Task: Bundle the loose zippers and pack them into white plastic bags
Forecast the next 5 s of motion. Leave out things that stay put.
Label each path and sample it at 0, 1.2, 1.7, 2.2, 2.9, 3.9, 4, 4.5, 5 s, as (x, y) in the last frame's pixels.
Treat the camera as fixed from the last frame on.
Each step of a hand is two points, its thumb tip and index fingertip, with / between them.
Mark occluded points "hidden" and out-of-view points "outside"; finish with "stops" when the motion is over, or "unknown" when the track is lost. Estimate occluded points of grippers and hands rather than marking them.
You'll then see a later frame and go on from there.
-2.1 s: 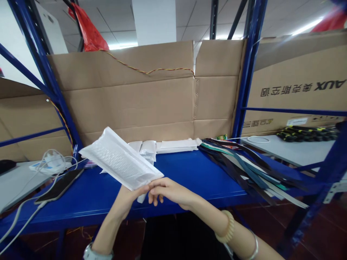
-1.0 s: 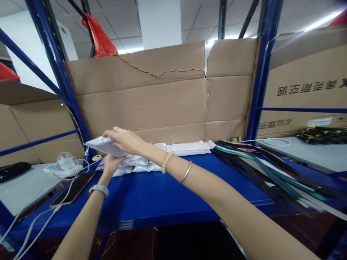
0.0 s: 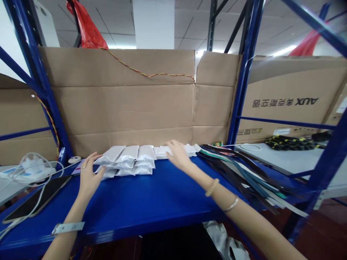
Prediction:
bunch of multicolored zippers: (239, 160) (237, 153) (228, 140) (222, 138) (184, 224) (197, 216) (196, 215) (194, 210) (198, 213)
left hand: (106, 165)/(104, 156) (143, 178)/(143, 175) (150, 180)/(153, 178) (169, 184)/(173, 182) (175, 187)/(182, 187) (206, 204)/(205, 201) (200, 201)/(198, 196) (205, 204)/(205, 203) (203, 202)/(205, 203)
right hand: (169, 152)/(166, 145) (226, 149)/(229, 150) (217, 125)/(217, 127) (209, 122)/(206, 122) outside/(182, 251) (203, 192)/(208, 207) (205, 190)/(201, 200) (208, 186)/(204, 184) (208, 186)/(214, 193)

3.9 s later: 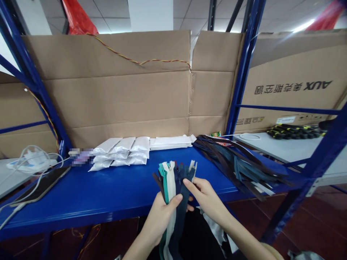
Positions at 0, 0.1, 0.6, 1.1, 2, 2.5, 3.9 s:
bunch of multicolored zippers: (173, 202) (173, 202) (171, 197) (175, 200) (174, 198) (181, 199) (186, 203)
left hand: (184, 191)/(186, 188) (179, 188)/(180, 184) (183, 192)/(186, 191) (181, 189)/(186, 190) (180, 189)/(185, 191) (188, 196)/(195, 200) (184, 190)/(187, 189)
right hand: (183, 180)/(188, 194) (184, 179)/(182, 188) (188, 175)/(186, 173) (188, 175)/(195, 181) (199, 165)/(202, 182) (184, 183)/(191, 191) (189, 173)/(188, 178)

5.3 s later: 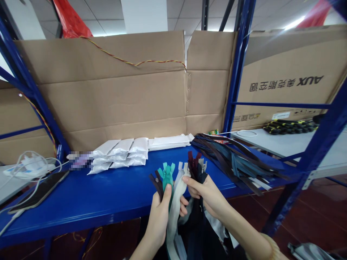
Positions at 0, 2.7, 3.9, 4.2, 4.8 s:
bunch of multicolored zippers: (179, 199) (207, 151) stops
light grey zipper: hidden (156, 160) (183, 154) (184, 160) (185, 157)
left hand: (171, 183)/(184, 194) outside (154, 182)/(156, 188) (163, 186)/(165, 192) (173, 193)/(172, 206)
right hand: (184, 178)/(194, 185) (162, 161)/(155, 146) (167, 178)/(163, 178) (171, 195)/(170, 198) (178, 196)/(182, 204)

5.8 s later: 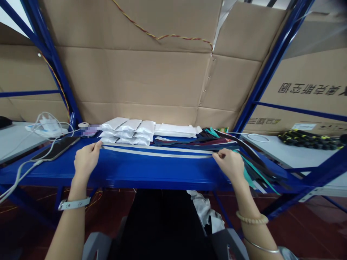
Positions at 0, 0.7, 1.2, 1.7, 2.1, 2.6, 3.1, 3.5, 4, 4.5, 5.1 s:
light grey zipper: (160, 152) (159, 158) (131, 163) (128, 165) (129, 163) (176, 153) (173, 160) stops
dark teal-blue zipper: (175, 143) (175, 143) (175, 143) (175, 143) (175, 143) (175, 143) (175, 143) (175, 143) (200, 146) (197, 144) (194, 147)
right hand: (217, 155)/(222, 162) (192, 154)/(196, 167) (175, 165)/(179, 177) (172, 167)/(175, 172) (179, 162)/(182, 173) (226, 152)/(227, 159) (227, 152)/(231, 154) (178, 142)/(175, 140) (169, 143)/(167, 144) (171, 166)/(171, 166) (171, 171)/(173, 178)

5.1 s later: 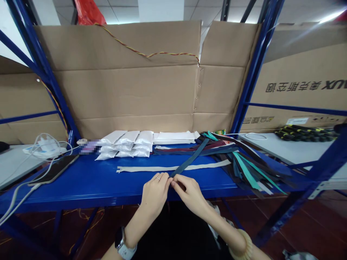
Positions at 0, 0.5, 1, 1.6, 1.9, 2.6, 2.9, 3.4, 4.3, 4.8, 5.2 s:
dark teal-blue zipper: (192, 157) (164, 162) (158, 170) (134, 176) (134, 178) (136, 178) (136, 178) (132, 178) (171, 162) (170, 168) (168, 167)
left hand: (170, 179)/(168, 184) (124, 160)/(122, 164) (110, 158)/(106, 158) (175, 184)/(174, 186) (173, 184)/(170, 186) (175, 184)/(173, 188) (174, 183)/(172, 188) (169, 181)/(169, 186) (119, 167)/(118, 173) (122, 167)/(118, 174) (134, 166)/(132, 170)
right hand: (174, 181)/(177, 189) (202, 163)/(203, 168) (203, 166)/(205, 172) (177, 176)/(178, 186) (178, 175)/(179, 186) (177, 179)/(184, 178) (178, 178)/(182, 176) (176, 178)/(179, 187) (216, 156)/(219, 163) (211, 155)/(213, 156) (173, 152)/(173, 151)

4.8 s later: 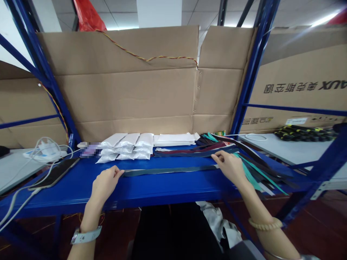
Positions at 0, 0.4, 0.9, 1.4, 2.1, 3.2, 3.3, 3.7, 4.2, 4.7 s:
navy blue zipper: hidden (204, 153) (205, 153) (204, 157) (197, 165) (203, 160) (184, 174) (161, 163) (154, 182) (130, 185)
left hand: (123, 170)/(119, 177) (135, 169)/(133, 172) (142, 170)/(141, 174) (149, 166)/(153, 175) (168, 177)/(164, 185) (163, 178)/(160, 189) (152, 172)/(150, 181) (103, 161)/(102, 162) (123, 163)/(117, 170) (172, 185)/(171, 191)
right hand: (212, 156)/(214, 157) (174, 154)/(174, 153) (176, 153)/(176, 154) (178, 163)/(176, 164) (173, 185)/(172, 193) (191, 178)/(197, 187) (198, 171)/(205, 181) (213, 162)/(220, 171) (193, 169)/(201, 182) (180, 177)/(183, 194)

